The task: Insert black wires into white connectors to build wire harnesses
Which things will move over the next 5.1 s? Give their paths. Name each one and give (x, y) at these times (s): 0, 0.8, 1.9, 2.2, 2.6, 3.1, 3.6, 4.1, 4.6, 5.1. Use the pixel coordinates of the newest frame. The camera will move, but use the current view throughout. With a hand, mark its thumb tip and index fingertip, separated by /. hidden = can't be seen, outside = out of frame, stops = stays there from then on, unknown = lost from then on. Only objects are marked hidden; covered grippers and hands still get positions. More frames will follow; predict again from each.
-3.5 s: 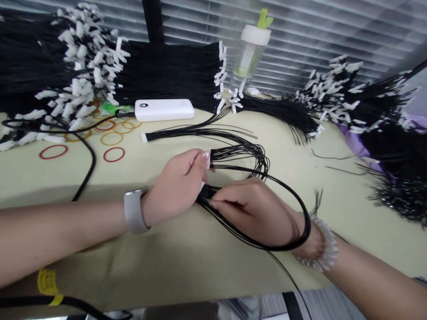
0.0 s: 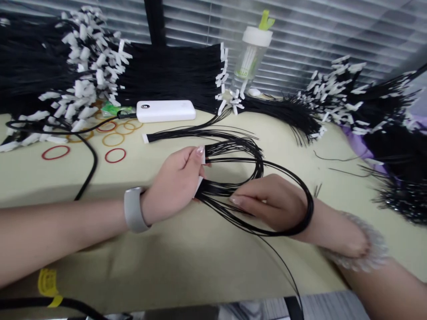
black wire harness with white connectors: (240, 185) (241, 188) (244, 207) (245, 209) (243, 213) (241, 214) (242, 217) (241, 223) (242, 222) (248, 190)
left hand: (207, 147)/(204, 173) (206, 149)/(205, 175) (216, 157)/(210, 186) (217, 158)/(211, 188) (218, 160)/(211, 190) (220, 160)/(212, 191) (222, 163)/(214, 192) (223, 168)/(213, 194) (222, 168)/(211, 192) (206, 148)/(203, 176)
right hand: (236, 204)/(260, 212) (252, 181)/(250, 185) (245, 179)/(245, 185) (246, 183)/(244, 185) (246, 183)/(243, 189) (252, 185)/(259, 199) (249, 187)/(252, 197) (238, 188)/(240, 196) (238, 186)/(241, 188) (262, 186)/(292, 194)

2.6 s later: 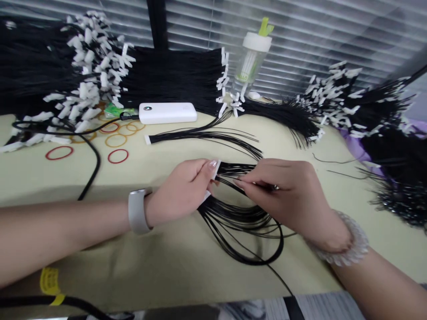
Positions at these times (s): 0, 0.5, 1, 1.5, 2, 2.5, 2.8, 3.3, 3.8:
black wire harness with white connectors: (244, 213) (241, 215) (242, 217) (242, 223) (243, 222) (248, 190) (246, 178) (245, 176) (251, 201)
left hand: (220, 161)/(212, 190) (221, 162)/(214, 191) (223, 164)/(215, 192) (224, 169)/(215, 195) (224, 169)/(213, 193) (207, 149)/(205, 177) (211, 154)/(207, 180) (212, 155)/(209, 181) (217, 161)/(211, 188)
right hand: (247, 184)/(244, 190) (253, 186)/(259, 199) (249, 187)/(252, 198) (238, 189)/(240, 196) (238, 186)/(242, 189) (262, 186)/(291, 195) (229, 211)/(233, 221) (233, 207)/(240, 214) (349, 118)/(368, 92)

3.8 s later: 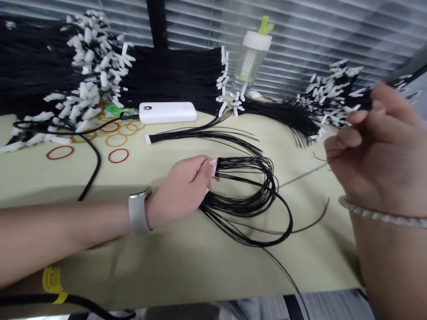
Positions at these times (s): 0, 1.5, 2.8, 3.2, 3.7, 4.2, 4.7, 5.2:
black wire harness with white connectors: (250, 200) (240, 218) (244, 223) (244, 222) (245, 223) (250, 211) (246, 192) (247, 177)
left hand: (217, 160)/(210, 187) (221, 166)/(214, 191) (223, 170)/(214, 192) (224, 171)/(213, 192) (225, 173)/(214, 194) (223, 167)/(213, 190) (208, 151)/(203, 176) (210, 152)/(205, 177)
right hand: (349, 117)/(367, 90) (246, 184)/(242, 192) (241, 184)/(236, 188) (237, 184)/(235, 187) (234, 184)/(237, 187) (250, 173)/(254, 169) (258, 203)/(284, 211) (220, 206)/(239, 221)

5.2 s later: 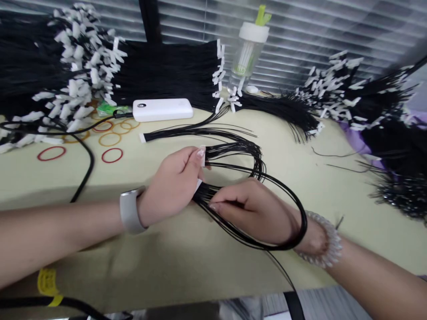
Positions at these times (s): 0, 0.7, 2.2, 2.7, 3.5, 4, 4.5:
black wire harness with white connectors: (244, 174) (245, 178) (239, 214) (237, 214) (237, 219) (235, 214) (235, 216)
left hand: (205, 150)/(201, 175) (207, 152)/(203, 178) (217, 161)/(209, 189) (217, 162)/(209, 189) (219, 165)/(210, 189) stops
right hand: (217, 205)/(236, 220) (221, 209)/(232, 227) (237, 180)/(235, 183) (237, 181)/(237, 189) (232, 192)/(240, 199) (241, 185)/(232, 191) (236, 191)/(238, 199)

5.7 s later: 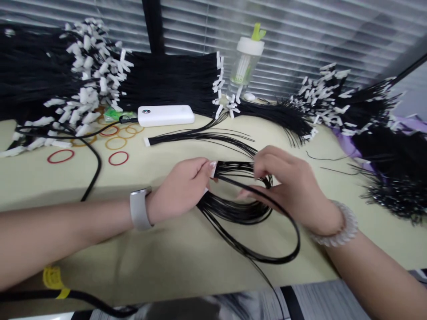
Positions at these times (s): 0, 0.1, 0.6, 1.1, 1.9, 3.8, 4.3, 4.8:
black wire harness with white connectors: (244, 208) (243, 198) (241, 189) (245, 197) (237, 210) outside hidden hidden
left hand: (217, 161)/(211, 185) (212, 154)/(208, 178) (206, 148)/(203, 174) (212, 156)/(207, 182) (220, 164)/(213, 188) unknown
right hand: (245, 187)/(259, 183) (252, 195)/(273, 195) (269, 173)/(273, 179) (294, 142)/(299, 124) (242, 175)/(238, 179) outside (230, 12)/(226, 18) (241, 69)/(238, 72)

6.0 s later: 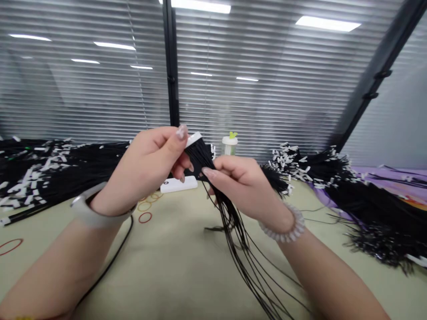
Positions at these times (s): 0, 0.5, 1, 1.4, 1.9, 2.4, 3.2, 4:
black wire bundle with one white connector: (225, 209) (240, 219) (215, 227) (212, 228) (215, 230) (215, 238) (202, 220) (209, 229)
left hand: (193, 134)/(195, 157) (203, 169)/(211, 159) (212, 168)/(209, 182) (213, 171)/(211, 183) (211, 170)/(209, 184) (212, 177)/(208, 186) (180, 143)/(175, 153) (206, 170)/(202, 179)
right hand: (207, 173)/(215, 187) (213, 180)/(215, 182) (220, 182)/(213, 194) (221, 185)/(219, 197) (221, 190)/(221, 195) (223, 189)/(224, 192) (238, 199)/(215, 175) (205, 193)/(212, 205)

